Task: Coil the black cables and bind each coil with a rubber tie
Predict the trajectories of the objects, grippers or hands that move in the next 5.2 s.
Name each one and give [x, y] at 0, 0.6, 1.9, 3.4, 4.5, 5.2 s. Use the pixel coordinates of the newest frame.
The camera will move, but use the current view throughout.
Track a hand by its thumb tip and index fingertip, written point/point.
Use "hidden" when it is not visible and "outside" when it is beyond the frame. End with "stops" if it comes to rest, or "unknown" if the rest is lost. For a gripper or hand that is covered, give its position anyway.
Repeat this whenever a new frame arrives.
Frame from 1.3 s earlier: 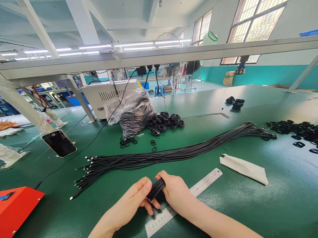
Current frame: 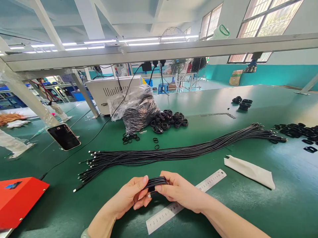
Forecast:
coiled black cable: [156, 184] [155, 191] [153, 184] [145, 176] [136, 173] [140, 175]
black rubber tie: [157, 147] [157, 147] [157, 147] [157, 147] [152, 186] [146, 175]
left hand: [148, 174]/[140, 197] [148, 177]/[143, 203] [152, 189]/[157, 181] [155, 175]/[149, 182] [148, 170]/[148, 175] [148, 176]/[146, 177]
right hand: [156, 186]/[164, 187] [163, 181]/[170, 198] [161, 174]/[168, 191] [156, 159]/[155, 162] [155, 183]/[153, 185] [145, 181]/[148, 171]

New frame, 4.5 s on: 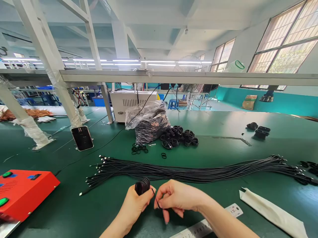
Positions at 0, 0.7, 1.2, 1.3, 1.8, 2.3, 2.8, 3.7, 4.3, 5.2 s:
coiled black cable: [143, 186] [146, 190] [147, 190] [147, 191] [142, 188] [156, 194] [154, 191] [153, 192] [150, 193] [154, 189]
black rubber tie: [158, 205] [154, 191] [153, 190] [153, 190] [153, 189] [156, 192] hidden hidden [150, 192] hidden
left hand: [156, 186]/[154, 192] [154, 193]/[152, 193] [155, 194]/[150, 195] [152, 194]/[149, 196] [150, 188]/[149, 188] [163, 202]/[162, 184] [163, 200]/[157, 175] [161, 200]/[157, 181] [148, 193]/[152, 171] [162, 201]/[157, 171]
right hand: [162, 203]/[159, 205] [151, 197]/[156, 187] [153, 196]/[154, 198] [151, 202]/[151, 205] [155, 184]/[156, 184] [158, 185]/[157, 180] [161, 190]/[159, 185] [157, 201]/[160, 208] [158, 181]/[156, 185] [152, 190]/[160, 192]

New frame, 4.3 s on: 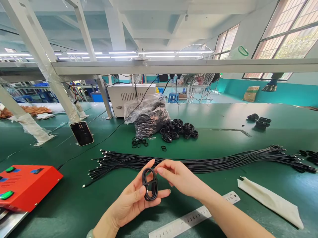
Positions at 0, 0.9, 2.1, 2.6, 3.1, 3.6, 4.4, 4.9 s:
left hand: [148, 184]/[151, 163] [162, 191]/[157, 163] [158, 193]/[160, 178] [155, 183]/[152, 163] [155, 188]/[152, 167] [154, 196]/[152, 170] [159, 190]/[153, 163] [159, 193]/[156, 166]
right hand: [158, 172]/[156, 177] [152, 181]/[160, 182] [149, 208]/[143, 174] [154, 181]/[152, 164] [157, 185]/[161, 188] [157, 178]/[156, 177] [151, 186]/[157, 189] [152, 177]/[158, 180]

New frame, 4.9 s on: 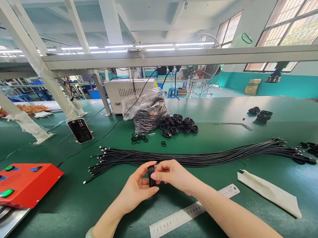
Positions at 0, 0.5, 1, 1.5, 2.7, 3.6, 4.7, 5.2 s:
coiled black cable: [152, 177] [153, 179] [149, 175] [149, 180] [152, 177] [150, 194] [157, 203] [153, 175]
black rubber tie: hidden hidden hidden hidden [152, 176] [150, 192] hidden [153, 175]
steel ruler: [196, 210] [196, 210] [196, 210] [196, 210] [196, 210] [195, 205] [187, 187] [193, 177]
left hand: [159, 187]/[155, 161] [159, 192]/[156, 164] [155, 185]/[153, 160] [149, 177]/[155, 167] [149, 167]/[154, 160] [151, 168]/[162, 187] [157, 180]/[167, 181] [149, 172]/[155, 168]
right hand: [151, 172]/[158, 175] [152, 176]/[160, 179] [152, 186]/[153, 160] [150, 198]/[143, 164] [179, 195]/[177, 179] [199, 190]/[200, 201] [195, 179]/[192, 184] [196, 171]/[194, 177]

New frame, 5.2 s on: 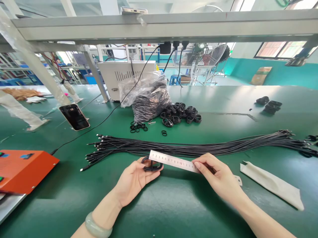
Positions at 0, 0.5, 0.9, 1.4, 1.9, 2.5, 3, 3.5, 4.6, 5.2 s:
coiled black cable: [152, 165] [154, 165] [152, 163] [159, 159] [164, 166] [166, 170] [166, 169] [167, 171] [163, 174] [164, 180]
black rubber tie: [152, 164] [152, 163] [152, 163] [159, 159] hidden hidden hidden hidden hidden hidden
steel ruler: [194, 167] [190, 171] [187, 189] [186, 186] stops
left hand: [147, 161]/[154, 158] [147, 156]/[161, 159] [147, 157]/[159, 158] [155, 168]/[159, 163] [165, 176]/[162, 178] [168, 180]/[164, 180] [166, 177]/[159, 180] [167, 177]/[167, 179] [170, 182]/[164, 161] [171, 187]/[168, 167]
right hand: [197, 161]/[194, 167] [192, 166]/[188, 168] [188, 178]/[189, 185] [182, 171]/[183, 176] [163, 170]/[168, 173] [169, 164]/[170, 165] [170, 164]/[170, 166] [169, 165]/[169, 165] [169, 169]/[168, 161] [159, 196]/[157, 165]

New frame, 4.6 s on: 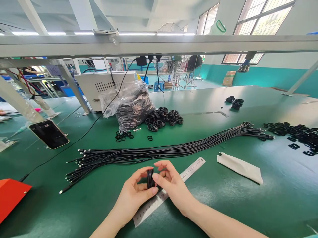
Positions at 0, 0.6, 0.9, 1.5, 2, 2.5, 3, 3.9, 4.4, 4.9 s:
coiled black cable: [151, 180] [153, 186] [150, 179] [155, 182] [147, 176] [147, 179] [149, 186] [144, 191] [148, 181] [147, 179]
left hand: [158, 186]/[152, 166] [158, 191]/[155, 172] [156, 185]/[150, 163] [159, 191]/[154, 168] [151, 178]/[146, 161] [148, 173]/[148, 166] [152, 180]/[152, 172] [143, 173]/[159, 184] [148, 177]/[146, 161] [149, 175]/[147, 161]
right hand: [155, 174]/[155, 166] [149, 203]/[144, 171] [151, 189]/[151, 165] [153, 175]/[158, 183] [152, 181]/[156, 184] [155, 176]/[155, 180] [150, 207]/[157, 198] [158, 171]/[154, 177] [154, 178]/[159, 191] [151, 186]/[156, 189]

